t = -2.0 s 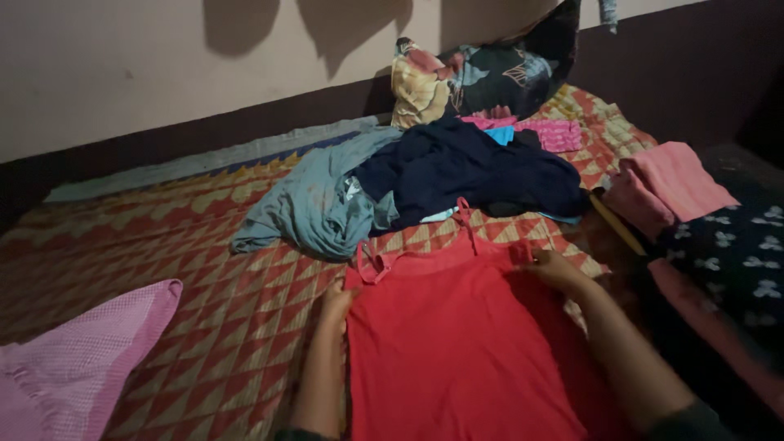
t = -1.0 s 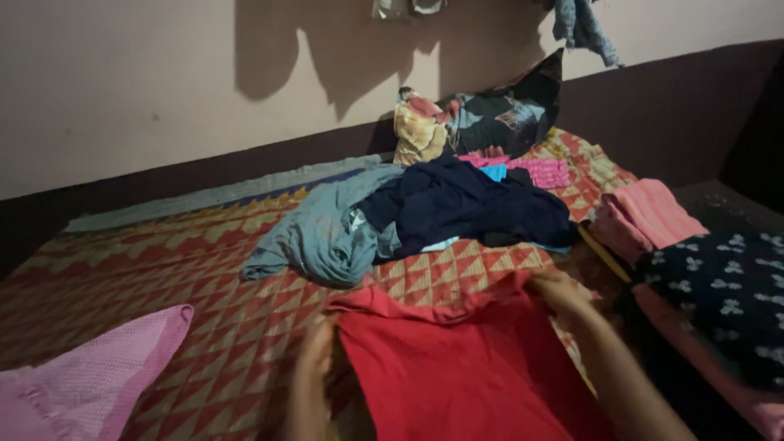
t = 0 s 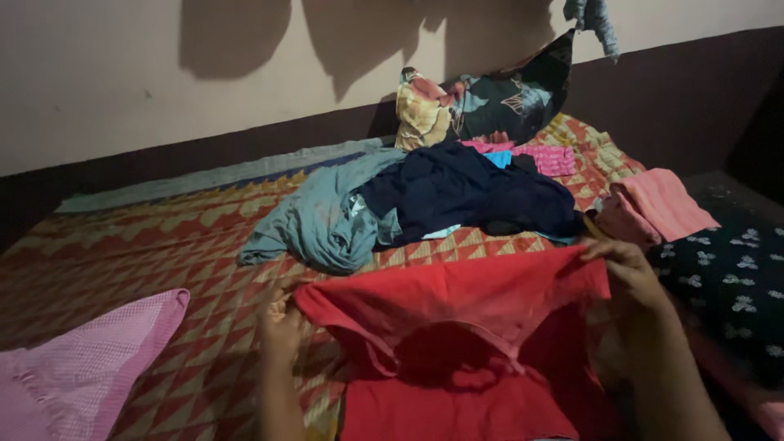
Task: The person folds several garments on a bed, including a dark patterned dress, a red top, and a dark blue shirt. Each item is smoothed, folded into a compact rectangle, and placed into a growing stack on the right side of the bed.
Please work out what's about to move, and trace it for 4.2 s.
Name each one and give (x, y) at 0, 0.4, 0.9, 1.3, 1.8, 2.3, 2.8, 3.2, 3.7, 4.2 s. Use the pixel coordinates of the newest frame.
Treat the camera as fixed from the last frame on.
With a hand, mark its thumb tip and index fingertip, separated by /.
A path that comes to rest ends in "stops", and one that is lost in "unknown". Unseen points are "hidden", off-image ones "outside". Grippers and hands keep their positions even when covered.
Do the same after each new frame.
red sleeveless top: (463, 349) (464, 350) (464, 352) (460, 382) (468, 396) (488, 398) (434, 375) (432, 368) (445, 376) (498, 298)
left hand: (305, 295)/(305, 281) (305, 295)/(312, 295) (339, 289)/(325, 270) (428, 303)/(421, 296) (441, 310)/(442, 301) (452, 319)/(448, 306) (366, 294)/(371, 279) (333, 289)/(341, 268) (333, 299)/(342, 275) (420, 200)/(423, 194)
right hand: (598, 260)/(585, 256) (596, 252)/(578, 260) (551, 248)/(550, 238) (463, 299)/(457, 292) (462, 319)/(458, 306) (465, 321)/(461, 313) (490, 320)/(480, 303) (514, 319)/(500, 302) (529, 332)/(538, 315) (543, 206)/(529, 193)

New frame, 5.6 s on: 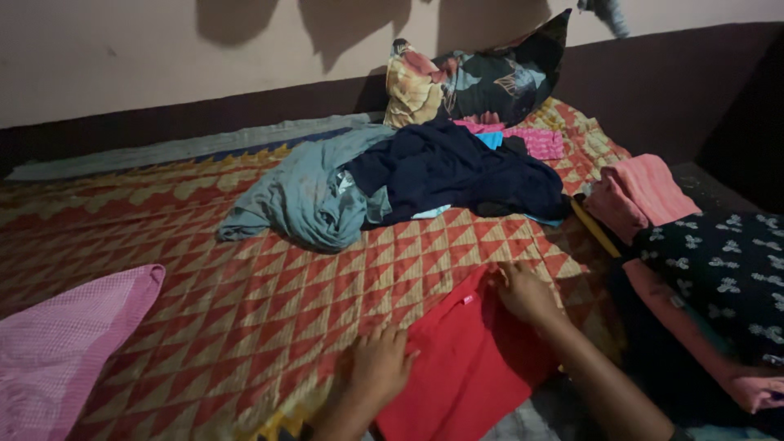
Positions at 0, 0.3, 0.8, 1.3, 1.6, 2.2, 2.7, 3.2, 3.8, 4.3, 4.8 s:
red sleeveless top: (463, 361) (461, 361) (464, 360) (454, 358) (462, 361) (475, 367) (472, 365) (477, 356) (490, 329) (500, 326) (502, 328)
left hand: (414, 353)/(402, 335) (409, 348)/(396, 337) (397, 344)/(386, 331) (446, 391)/(440, 358) (465, 437)/(463, 378) (428, 379)/(436, 361) (402, 353)/(409, 339) (417, 364)/(421, 358) (446, 291)/(454, 292) (459, 307)/(449, 282) (442, 305)/(432, 289)
right hand: (492, 285)/(499, 266) (496, 283)/(506, 277) (495, 273)/(505, 267) (535, 312)/(538, 301) (549, 313)/(547, 304) outside outside outside/(406, 436) (545, 343)/(536, 325) (559, 340)/(553, 304) (487, 427)/(479, 365)

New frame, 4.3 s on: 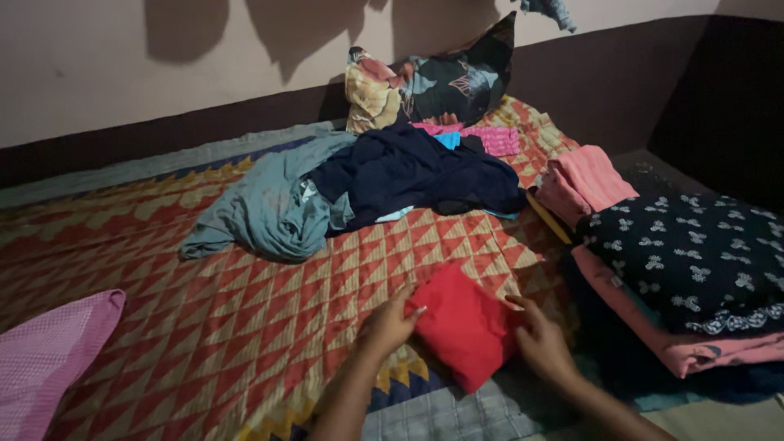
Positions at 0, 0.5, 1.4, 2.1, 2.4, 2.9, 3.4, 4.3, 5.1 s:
red sleeveless top: (463, 323) (464, 326) (464, 320) (458, 330) (461, 334) (465, 339) (479, 325) (726, 198) (727, 242)
left hand: (422, 309)/(412, 285) (406, 308)/(397, 293) (452, 330)/(446, 303) (431, 318)/(416, 296) (431, 323)/(406, 300) (425, 321)/(409, 302) (448, 329)/(412, 305) (657, 200)/(649, 127) (667, 286)/(694, 253)
right hand: (519, 332)/(512, 298) (452, 425)/(442, 364) (468, 382)/(463, 330) (484, 347)/(497, 304) (490, 338)/(507, 303) (499, 334)/(497, 320) (515, 324)/(515, 280) (713, 271)/outside (648, 260)/(696, 234)

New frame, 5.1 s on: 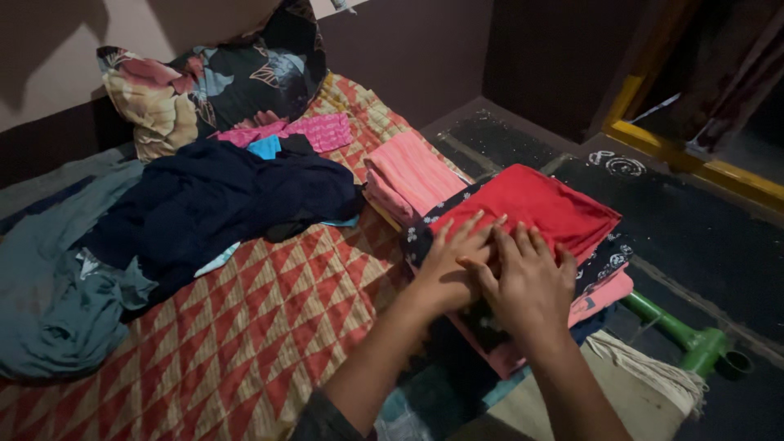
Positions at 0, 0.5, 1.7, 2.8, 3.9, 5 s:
red sleeveless top: (529, 218) (529, 220) (461, 227) stops
dark blue shirt: (251, 198) (251, 198) (251, 198) (251, 198) (260, 198) (230, 260)
left hand: (495, 271)/(509, 232) (493, 272)/(496, 238) (294, 428)/(262, 389) (254, 349)/(223, 336) (253, 347)/(221, 330) (233, 347)/(206, 324)
right hand: (466, 262)/(501, 221) (467, 262)/(501, 227) (285, 415)/(270, 374) (245, 350)/(233, 328) (298, 219)/(300, 215) (244, 347)/(217, 337)

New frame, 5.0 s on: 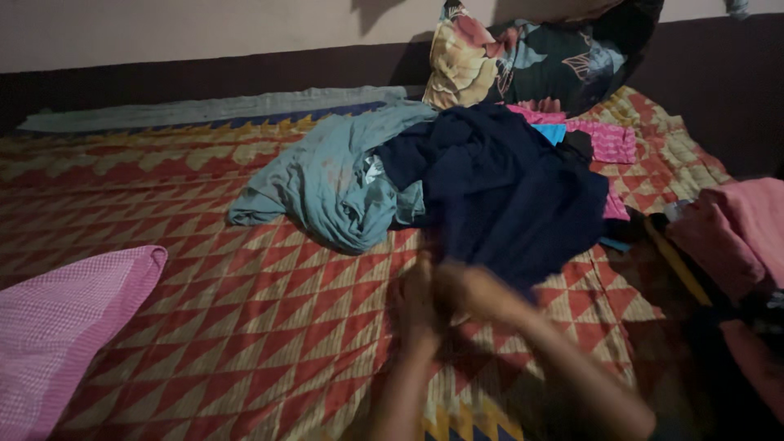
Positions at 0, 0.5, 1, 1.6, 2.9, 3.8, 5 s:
dark blue shirt: (521, 220) (476, 344) (411, 324) (540, 352) (498, 328) (507, 405) (544, 377)
left hand: (452, 294)/(436, 261) (391, 260)/(393, 239) (196, 303)/(200, 272) (264, 286)/(248, 260) (349, 417)/(374, 402) (351, 370)/(337, 335) (404, 260)/(388, 246)
right hand: (463, 300)/(443, 277) outside (579, 372)/(559, 328) (745, 370)/(713, 330) outside/(769, 324) outside outside

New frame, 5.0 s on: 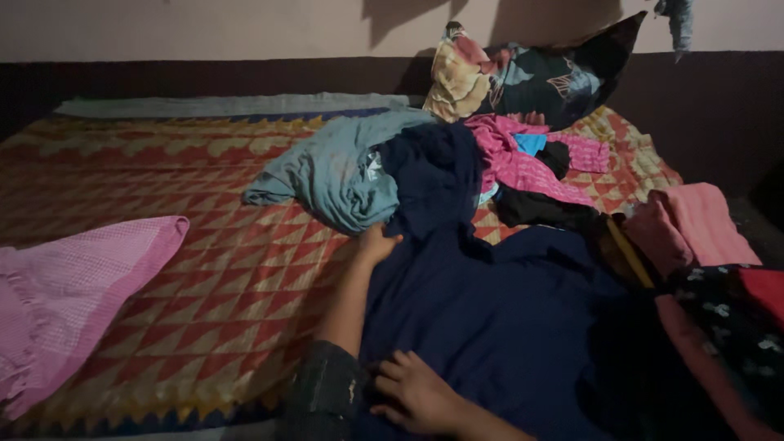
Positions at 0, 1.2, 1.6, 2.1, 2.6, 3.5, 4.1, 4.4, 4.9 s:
dark blue shirt: (514, 331) (482, 363) (492, 367) (496, 364) (481, 369) (485, 379) (470, 381) (428, 373) (402, 352)
left hand: (399, 236)/(385, 223) (375, 341)/(379, 302) (367, 334)/(380, 297) (347, 293)/(352, 289) (350, 328)/(339, 317) (336, 356)/(333, 348) (328, 345)/(322, 336) (274, 305)/(264, 300) (317, 300)/(314, 290)
right hand: (379, 413)/(380, 391) (451, 293)/(444, 277) (457, 351)/(458, 328) outside/(383, 437) outside outside outside outside (411, 419)/(393, 393)

